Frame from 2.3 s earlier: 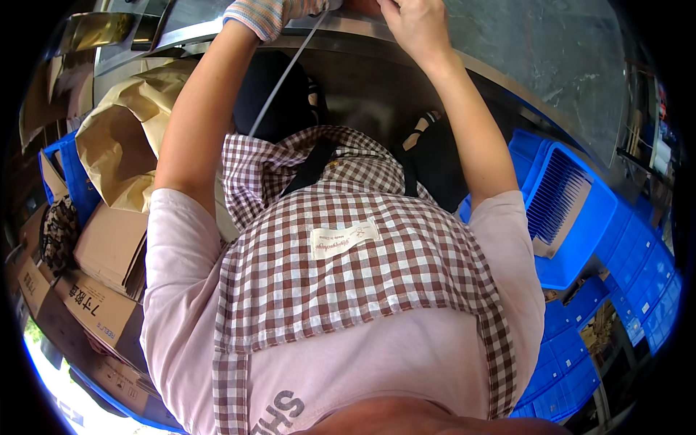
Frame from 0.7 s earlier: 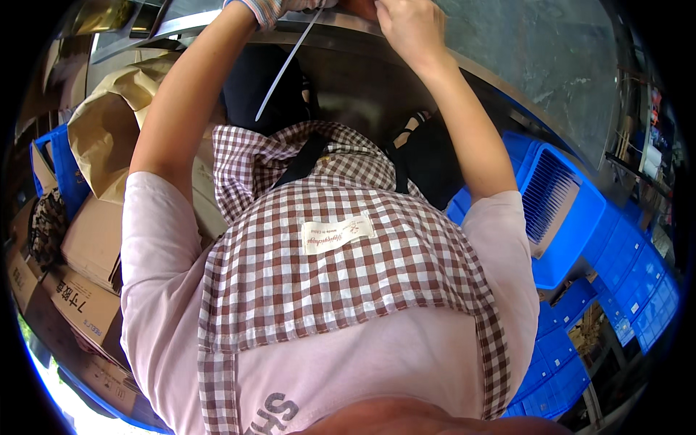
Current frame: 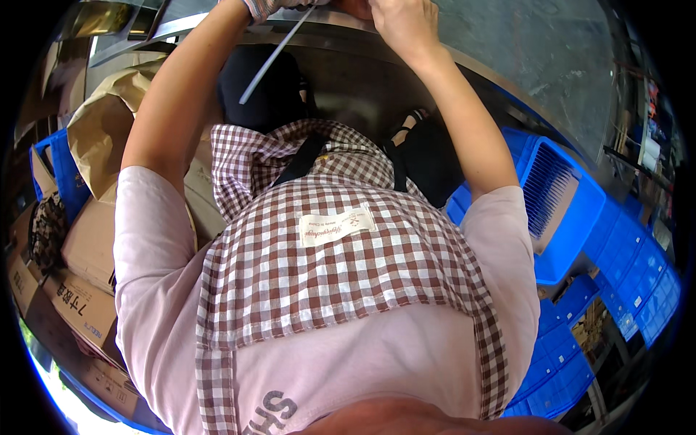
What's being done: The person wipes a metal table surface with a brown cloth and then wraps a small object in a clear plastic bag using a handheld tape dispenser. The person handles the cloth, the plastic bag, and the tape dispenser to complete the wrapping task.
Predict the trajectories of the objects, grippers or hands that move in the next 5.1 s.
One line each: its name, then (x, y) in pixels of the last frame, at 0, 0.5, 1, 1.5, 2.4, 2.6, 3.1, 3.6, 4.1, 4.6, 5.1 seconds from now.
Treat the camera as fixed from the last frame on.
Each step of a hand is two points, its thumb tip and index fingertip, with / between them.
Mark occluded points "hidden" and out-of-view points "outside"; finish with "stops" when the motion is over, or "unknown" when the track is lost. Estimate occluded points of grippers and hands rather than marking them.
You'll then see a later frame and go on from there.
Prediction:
brown cloth bundle: (353, 8) (347, 10) (354, 15) (363, 17) outside outside outside outside outside (368, 6) (356, 17)
thin white plastic zip-tie strip: (275, 53) (248, 58) (289, 72) (305, 88) (203, 82) (176, 104) (140, 75) (29, 121) hidden hidden hidden
dark utility blade: hidden hidden hidden hidden (315, 24) outside hidden hidden hidden hidden hidden
left hand: outside outside outside/(350, 6) outside (182, 56)/(182, 42) (142, 89)/(142, 78) (69, 102)/(74, 86) unknown
right hand: outside outside outside outside (324, 31)/(316, 17) outside outside (401, 5)/outside outside outside outside

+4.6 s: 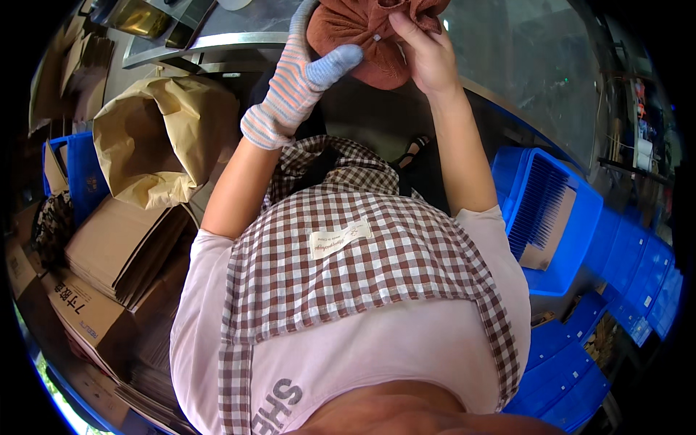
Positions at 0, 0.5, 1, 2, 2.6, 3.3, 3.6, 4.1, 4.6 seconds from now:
brown cloth bundle: (372, 38) (363, 48) (345, 50) (318, 42) outside (287, 38) (268, 50) (295, 45) (335, 64)
dark utility blade: hidden hidden hidden hidden outside outside outside (391, 59) (408, 83)
left hand: (361, 48)/outside (315, 62)/(332, 14) (314, 44)/(319, 14) (352, 40)/(332, 1) (323, 34)/(308, 5) (303, 65)/(279, 39) (306, 62)/(282, 34) (316, 45)/(296, 23) (323, 39)/(307, 9)
right hand: (384, 20)/outside (355, 18)/outside (348, 39)/outside (367, 37)/outside outside outside outside (393, 72)/(395, 61) (409, 92)/(417, 77)

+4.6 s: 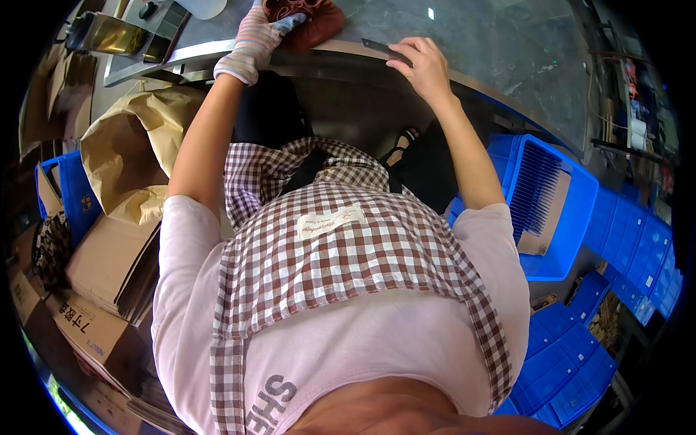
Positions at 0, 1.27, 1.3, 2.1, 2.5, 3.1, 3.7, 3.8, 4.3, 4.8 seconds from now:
brown cloth bundle: (309, 20) (312, 40) (313, 41) (309, 46) stops
left hand: (302, 16)/outside (301, 8)/(305, 0) stops
right hand: (388, 61)/(394, 47) (326, 14)/(327, 10) (325, 15)/(327, 10) (320, 18)/(323, 15) (316, 21)/(319, 17) (323, 19)/(325, 14) (318, 20)/(318, 15) stops

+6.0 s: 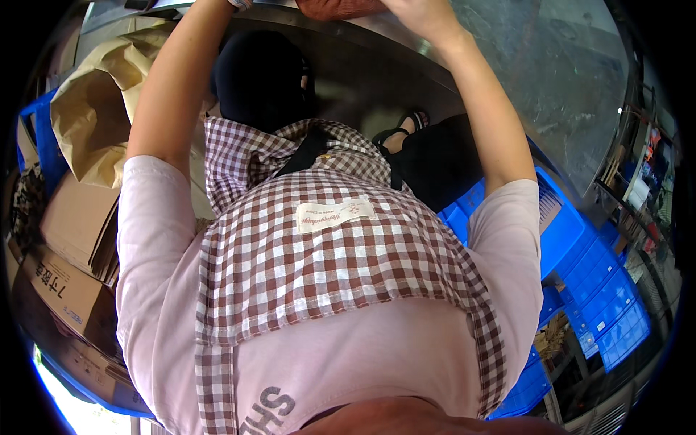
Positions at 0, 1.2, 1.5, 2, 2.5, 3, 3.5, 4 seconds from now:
brown cloth bundle: (339, 9) (345, 3) (344, 1) outside (258, 27) outside outside outside
dark utility blade: hidden (377, 1) outside (392, 35) outside outside stops
left hand: outside outside outside outside (221, 26)/(236, 12) (409, 22)/outside (369, 46)/(386, 24) outside
right hand: outside (391, 11)/(395, 4) (386, 0)/outside (402, 35)/(401, 30) outside (373, 8)/outside outside unknown

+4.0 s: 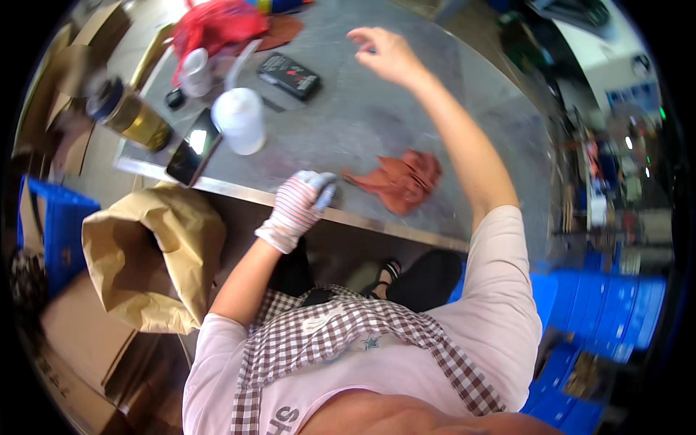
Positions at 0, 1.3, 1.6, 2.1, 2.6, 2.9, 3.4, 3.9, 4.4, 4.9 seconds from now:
blue and orange tape dispenser with yellow roll: (277, 4) (382, 28) (393, 160) (458, 257) (447, 311) (432, 316) (425, 330) (416, 321) (408, 297) (407, 307)
left hand: (332, 192)/(333, 179) (339, 173)/(327, 141) (408, 232)/(396, 173) (426, 324)/(438, 277) (446, 305)/(436, 282) (449, 305)/(433, 296) (411, 343)/(433, 321) (345, 251)/(351, 237) (199, 271)/(190, 241) (401, 293)/(397, 287)
right hand: (358, 54)/(349, 36) (389, 63)/(390, 25) (406, 219)/(420, 171) (499, 307)/(467, 236) (453, 341)/(450, 304) (433, 343)/(441, 308) (437, 358)/(422, 318) (437, 348)/(417, 311) (422, 327)/(416, 290) (413, 330)/(418, 296)

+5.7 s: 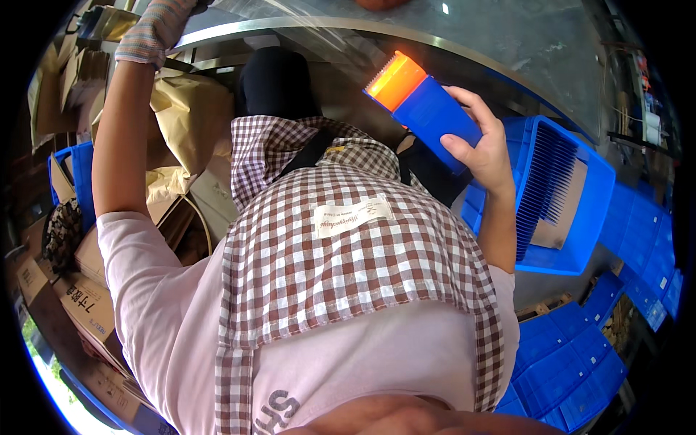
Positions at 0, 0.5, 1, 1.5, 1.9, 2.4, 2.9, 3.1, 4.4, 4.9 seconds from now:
blue and orange tape dispenser with yellow roll: (422, 109) (410, 97) (363, 65) (308, 25) (287, 40) outside stops
strip of clear tape: (299, 27) (262, 19) (248, 13) (217, 3) outside (113, 91) (108, 119) (112, 129) (73, 138) (75, 258)
left hand: outside outside outside outside outside (55, 145)/(57, 145) (100, 155)/(100, 155) (106, 150)/(106, 150) (105, 160)/(109, 170) (105, 202)/(107, 205)
right hand: (440, 137)/(442, 90) (430, 125)/(433, 80) (377, 82)/(388, 49) (303, 21)/outside (302, 38)/(315, 14) outside outside outside outside outside

